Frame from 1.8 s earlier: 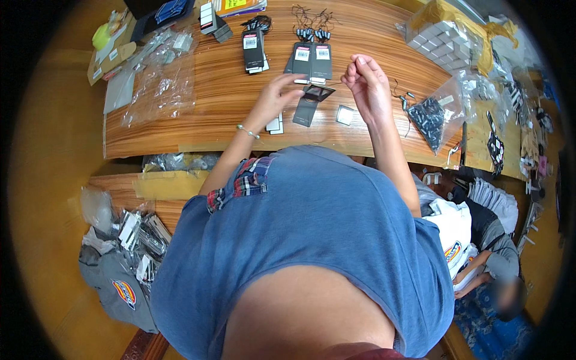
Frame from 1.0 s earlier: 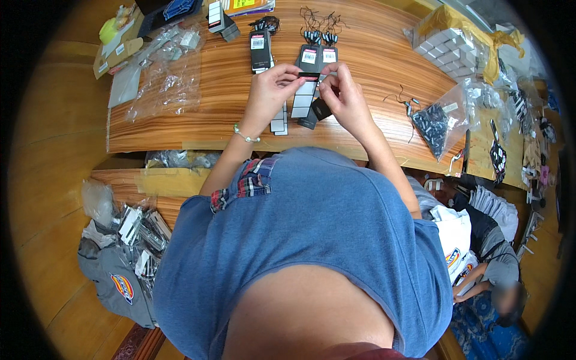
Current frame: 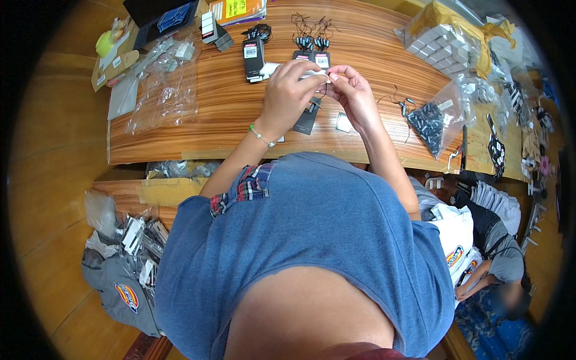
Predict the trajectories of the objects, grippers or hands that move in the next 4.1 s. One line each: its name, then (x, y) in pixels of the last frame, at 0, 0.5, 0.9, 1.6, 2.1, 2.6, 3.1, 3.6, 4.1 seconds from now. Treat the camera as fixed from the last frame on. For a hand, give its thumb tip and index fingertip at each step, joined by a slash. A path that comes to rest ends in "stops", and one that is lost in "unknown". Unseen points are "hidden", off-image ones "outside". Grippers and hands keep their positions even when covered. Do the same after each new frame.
black hang tag with barcode label and cord: (311, 104) (324, 104) (336, 104) (323, 100) (328, 91) (329, 106) (340, 124) (331, 131) (321, 137)
white sticker strip tag: (297, 71) (300, 86) (317, 77) (308, 85) (313, 83) hidden hidden hidden hidden
left hand: (319, 84)/(323, 77) (313, 89)/(317, 85) (320, 91)/(317, 80) (326, 87)/(322, 77) (328, 86)/(322, 79) (324, 80)/(327, 73) (332, 91)/(337, 88) (347, 123)/(350, 121) (318, 116)/(322, 115)
right hand: (334, 73)/(328, 75) (359, 60)/(354, 60) (362, 58)/(357, 56) (375, 53)/(371, 53) (379, 55)/(372, 53) (344, 81)/(343, 75) (348, 102)/(349, 99) (353, 136)/(356, 134) (324, 127)/(327, 121)

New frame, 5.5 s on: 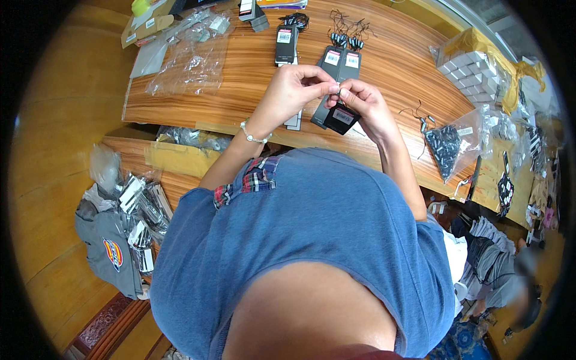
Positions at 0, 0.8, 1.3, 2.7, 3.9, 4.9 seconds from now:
black hang tag with barcode label and cord: (341, 119) (344, 117) (345, 69) (350, 67) stops
black Dickies hang tag: (321, 112) (321, 112) (321, 112) (326, 126) (351, 125) (365, 138)
small barcode label: (362, 125) (362, 125) (362, 125) (364, 125) (355, 120) (368, 138)
black cord with plastic seal: hidden hidden hidden (420, 119) (423, 122) (393, 126)
left hand: (335, 86)/(336, 86) (347, 101)/(350, 87) (347, 62)/(351, 55) (325, 124)/(328, 102) (347, 113)/(349, 108) (372, 131)/(376, 130)
right hand: (341, 89)/(334, 96) (366, 81)/(356, 84) (378, 28)/(371, 27) (363, 131)/(369, 122) (421, 125)/(425, 126) (435, 110)/(436, 107)

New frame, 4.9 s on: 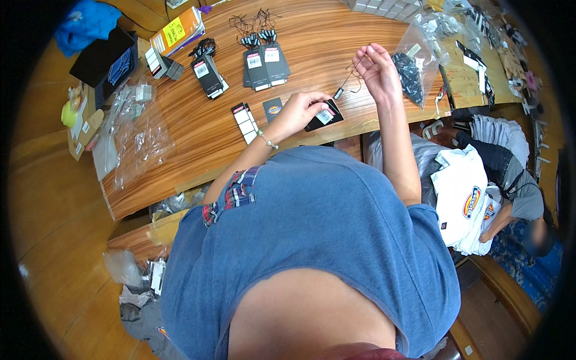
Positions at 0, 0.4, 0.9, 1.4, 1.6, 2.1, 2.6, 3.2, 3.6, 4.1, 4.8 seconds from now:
black Dickies hang tag: (323, 115) (310, 81) (319, 90) (321, 97) (336, 80) (324, 77) (288, 89) (292, 78) (279, 101) (292, 87) (288, 90)
small barcode label: (325, 114) (311, 78) (325, 81) hidden hidden hidden (285, 81) hidden hidden hidden hidden
black cord with plastic seal: (341, 89) (340, 94) (364, 71) (348, 81) (342, 85) (329, 95) (291, 52) (296, 71) (294, 78) (291, 88) (295, 71)
white sticker strip tag: (245, 122) (245, 122) (245, 122) (245, 122) (245, 122) (245, 122) (245, 122) (242, 119) (261, 93) (272, 71) (242, 70)
left hand: (326, 105)/(329, 101) (308, 71)/(305, 63) (324, 76)/(323, 70) (333, 83)/(332, 79) (338, 80)/(340, 76) (313, 76)/(321, 72) (274, 78)/(272, 63) (241, 113)/(234, 106) (265, 75)/(261, 68) (277, 73)/(278, 66) (282, 76)/(284, 68)
right hand: (371, 49)/(370, 46) (340, 70)/(341, 62) (335, 77)/(339, 71) (339, 84)/(342, 78) (347, 80)/(345, 76) (331, 61)/(328, 60) (312, 12)/(308, 14) (288, 47)/(281, 43) (275, 69)/(276, 61) (288, 68)/(290, 59) (293, 56)/(288, 59)

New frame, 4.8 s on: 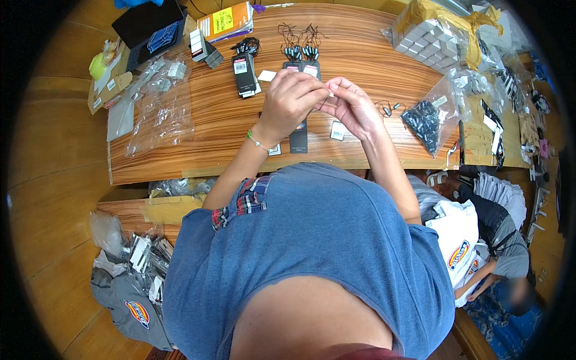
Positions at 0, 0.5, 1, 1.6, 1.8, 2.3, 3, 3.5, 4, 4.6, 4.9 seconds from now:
black Dickies hang tag: (321, 112) (318, 114) (330, 131) (322, 124) (313, 116) (330, 95) (316, 103) (329, 114) (327, 109) (322, 112) (321, 115)
black cord with plastic seal: (333, 98) (339, 87) (342, 92) (347, 98) (332, 102) (324, 90) (323, 89) (323, 89) (324, 89) (329, 92) (326, 78)
white sticker strip tag: (288, 82) (321, 91) (319, 96) (342, 127) (330, 101) hidden hidden hidden hidden hidden hidden
left hand: (321, 98)/(325, 91) (316, 93)/(318, 88) (320, 109)/(317, 104) (326, 102)/(330, 95) (321, 93)/(321, 92) (320, 94)/(320, 85) (318, 91)/(321, 83) (323, 93)/(323, 85) (325, 92)/(325, 86) (330, 97)/(331, 89) (322, 85)/(315, 71)
right hand: (335, 82)/(330, 84) (367, 60)/(362, 59) (363, 69)/(356, 75) (374, 61)/(370, 59) (378, 61)/(373, 60) (345, 81)/(340, 78) (336, 89)/(338, 82) (333, 88)/(337, 82) (336, 90)/(340, 83) (337, 89)/(338, 83) (335, 82)/(326, 93)

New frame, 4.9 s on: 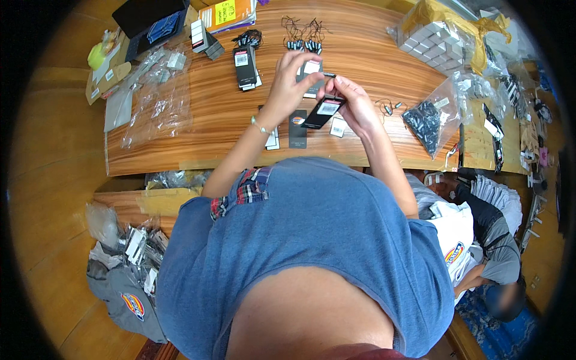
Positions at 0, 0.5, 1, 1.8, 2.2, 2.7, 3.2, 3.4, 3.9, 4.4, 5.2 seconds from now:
black Dickies hang tag: (322, 112) (305, 90) (293, 74) stops
small barcode label: (328, 107) (309, 80) (295, 67) stops
black cord with plastic seal: (329, 76) (329, 53) (297, 43) stops
black Dickies hang tag: (297, 130) (297, 130) (297, 130) (297, 130) (299, 129) (316, 130) (319, 123) (333, 121) (331, 125) (318, 134) (324, 100)
small barcode label: (337, 128) (337, 128) (337, 128) (337, 128) (339, 130) (326, 128) (321, 117) (324, 119) (335, 124) (319, 133) (326, 98)
black cord with plastic seal: hidden hidden hidden (386, 108) (386, 108) (386, 108) (385, 107) (379, 107) (353, 108) (339, 108) (378, 120)
left hand: (324, 81)/(318, 67) (308, 81)/(308, 67) (292, 71)/(287, 56) (297, 109)/(293, 88) (298, 130)/(293, 109) (314, 121)/(313, 108) (316, 114)/(316, 108) (332, 115)/(335, 111) (342, 120)/(343, 113) (326, 127)/(331, 122) (324, 92)/(325, 83)
right hand: (337, 80)/(328, 90) (339, 44)/(330, 48) (299, 11)/(295, 18) (336, 104)/(339, 97) (341, 128)/(346, 124) (329, 124)/(334, 116) (386, 105)/(390, 105) (395, 98)/(397, 98) (371, 102)/(367, 97) (383, 95)/(380, 80) (335, 99)/(337, 100)

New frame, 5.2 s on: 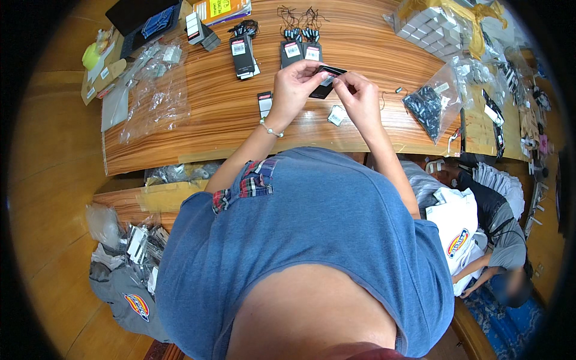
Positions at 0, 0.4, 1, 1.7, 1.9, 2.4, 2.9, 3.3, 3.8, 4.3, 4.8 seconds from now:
black Dickies hang tag: (325, 82) (324, 86) (330, 74) (329, 86) (333, 82) (329, 86) (312, 93) (318, 99) (330, 98) (314, 92) (323, 88)
black cord with plastic seal: (381, 101) hidden hidden (325, 96) (330, 84) (322, 84) (310, 89) (316, 89) (323, 88) hidden hidden
white sticker strip tag: (265, 104) (265, 104) (265, 104) (265, 104) (266, 108) (267, 114) (288, 100) (302, 97) (304, 89) (312, 72) hidden
left hand: (325, 75)/(324, 66) (329, 77)/(329, 71) (333, 80)/(333, 72) (330, 80)/(333, 72) (325, 83)/(329, 80) (268, 109)/(259, 90) (283, 86)/(279, 79) (307, 76)/(305, 68) (318, 67)/(317, 58) (319, 65)/(319, 57) (323, 68)/(325, 61)
right hand: (336, 82)/(338, 83) (339, 79)/(340, 82) (338, 75)/(336, 81) (344, 69)/(338, 70) (342, 64)/(336, 65) (344, 58)/(340, 56) (308, 78)/(310, 74) (319, 71)/(320, 70) (329, 66)/(329, 65) (329, 61)/(337, 59) (331, 62)/(337, 59)

